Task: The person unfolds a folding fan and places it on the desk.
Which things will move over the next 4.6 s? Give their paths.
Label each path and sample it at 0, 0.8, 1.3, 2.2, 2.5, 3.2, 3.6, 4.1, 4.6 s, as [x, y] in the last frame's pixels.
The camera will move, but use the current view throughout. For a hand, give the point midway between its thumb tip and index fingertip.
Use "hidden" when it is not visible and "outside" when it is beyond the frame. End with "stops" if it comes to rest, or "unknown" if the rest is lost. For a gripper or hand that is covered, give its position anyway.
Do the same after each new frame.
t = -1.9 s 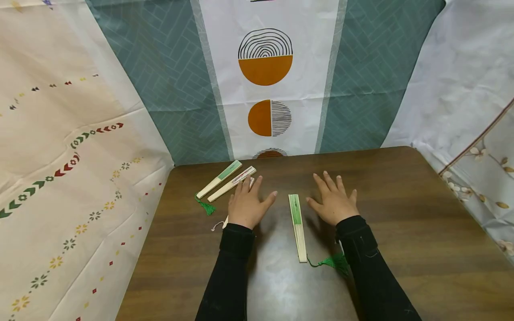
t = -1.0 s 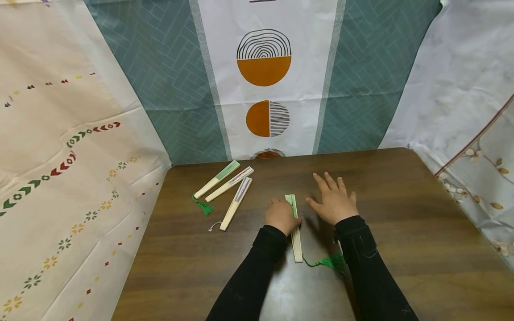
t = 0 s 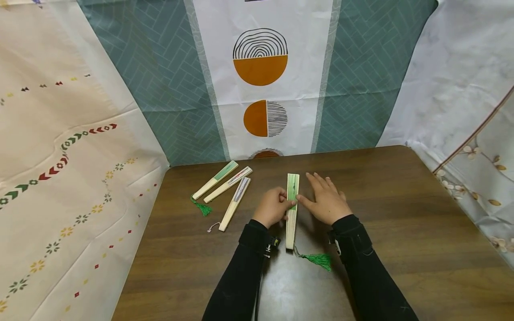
green folding fan with tassel: [292, 209] [295, 204] [295, 201] [295, 193] [296, 191] [293, 185] [293, 182] [292, 179] [290, 175]
left hand: [291, 203] [294, 195] [293, 193] [290, 190] [287, 187] [280, 183] [277, 182] [273, 180] [268, 178]
right hand: [300, 184] [298, 184] [299, 183] [304, 181] [307, 179] stops

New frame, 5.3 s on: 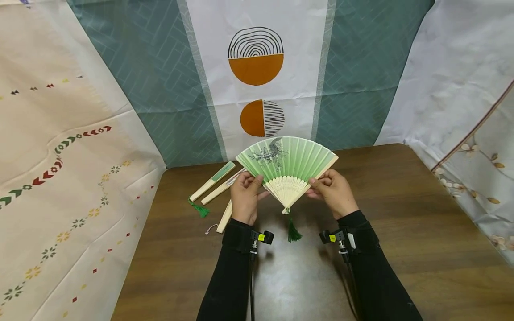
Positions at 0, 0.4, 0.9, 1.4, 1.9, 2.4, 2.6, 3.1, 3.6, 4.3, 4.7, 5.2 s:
green folding fan with tassel: [287, 169] [287, 164] [288, 158] [289, 150] [292, 146] [295, 146] [297, 147] [322, 153] [363, 162] [382, 169] [389, 174] [390, 176]
left hand: [259, 175] [255, 174] [252, 172] [248, 172] [250, 170] [253, 172] [256, 173] [282, 174] [325, 169] [340, 169] [344, 170] [351, 169]
right hand: [311, 178] [313, 176] [318, 174] [322, 171] [327, 168] [331, 169] [334, 169] [356, 175] [394, 189] [410, 195] [416, 199] [418, 199]

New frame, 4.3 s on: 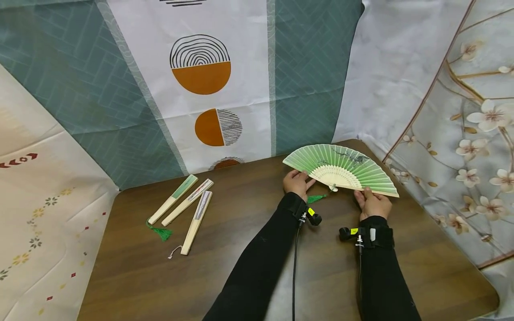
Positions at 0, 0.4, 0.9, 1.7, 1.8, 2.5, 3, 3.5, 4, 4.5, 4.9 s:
green folding fan with tassel: [338, 167] [344, 171] [346, 172] [344, 174] [344, 175] [344, 176] stops
white folding fan with pink flowers: [197, 222] [197, 222] [197, 222] [197, 222] [197, 222] [197, 222] [197, 222] [201, 204] [203, 207] [214, 203] [245, 206]
left hand: [301, 170] [305, 171] [311, 169] [308, 170] [307, 170] [279, 175] [201, 194] [194, 214] [201, 222] [212, 202] [243, 204]
right hand: [365, 189] [370, 192] [372, 192] [381, 201] [380, 201] [374, 199] [323, 188] [260, 198] [244, 204] [246, 201] [247, 194]

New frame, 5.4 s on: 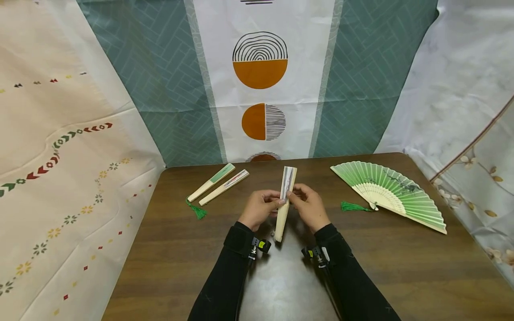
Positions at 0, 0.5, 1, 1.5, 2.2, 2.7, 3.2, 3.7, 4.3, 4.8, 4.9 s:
white folding fan with pink flowers: [284, 202] [285, 202] [288, 196] [288, 189] [286, 181] [284, 177] [283, 171] [282, 166] [282, 160] [284, 156] [285, 156]
left hand: [283, 199] [283, 199] [282, 198] [276, 192] [265, 185] [261, 182] [255, 179] [251, 178] stops
right hand: [286, 190] [287, 192] [291, 190] [299, 187] [306, 184] [307, 184] [310, 183] [312, 182] [317, 181] [321, 178] [322, 179]

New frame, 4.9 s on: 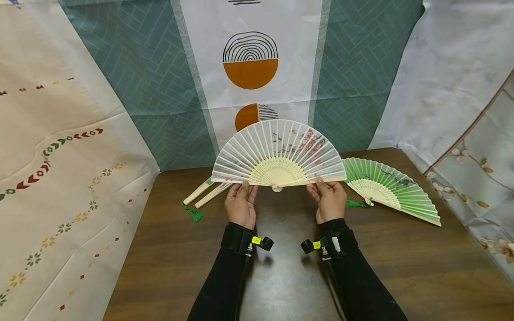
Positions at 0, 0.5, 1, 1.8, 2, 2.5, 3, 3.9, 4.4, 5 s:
white folding fan with pink flowers: [278, 155] [300, 168] [320, 189] [332, 207] [331, 208] [330, 209] [335, 214] stops
white folding fan with red blossoms: [214, 193] [214, 193] [214, 193] [214, 193] [214, 193] [214, 193] [214, 193] [214, 193] [224, 187] [232, 194]
left hand: [244, 180] [264, 185] [282, 194] [287, 203] [288, 205] [288, 205] [278, 204] [226, 188] [223, 195] [220, 199]
right hand: [317, 177] [335, 197] [353, 221] [365, 237] [365, 237] [368, 241] [362, 246] [309, 207] [290, 198] [291, 200]

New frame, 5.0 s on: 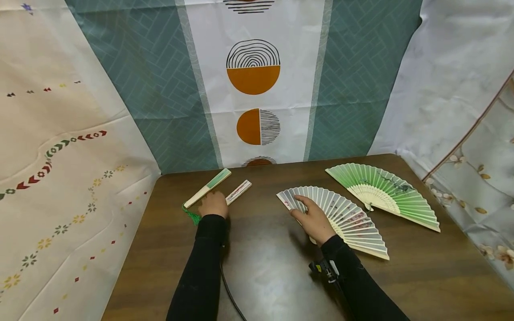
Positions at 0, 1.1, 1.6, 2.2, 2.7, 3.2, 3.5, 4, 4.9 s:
white folding fan with red blossoms: [233, 195] [279, 193] [282, 193] [284, 186] [282, 180] [283, 174] [280, 169] [279, 163] [279, 158]
left hand: [220, 202] [277, 202] [280, 201] [276, 200] [270, 195] [266, 189] [261, 185] [256, 180] [251, 179]
right hand: [291, 203] [281, 190] [282, 193] [287, 190] [294, 187] [298, 184] [300, 184] [302, 184] [306, 181]

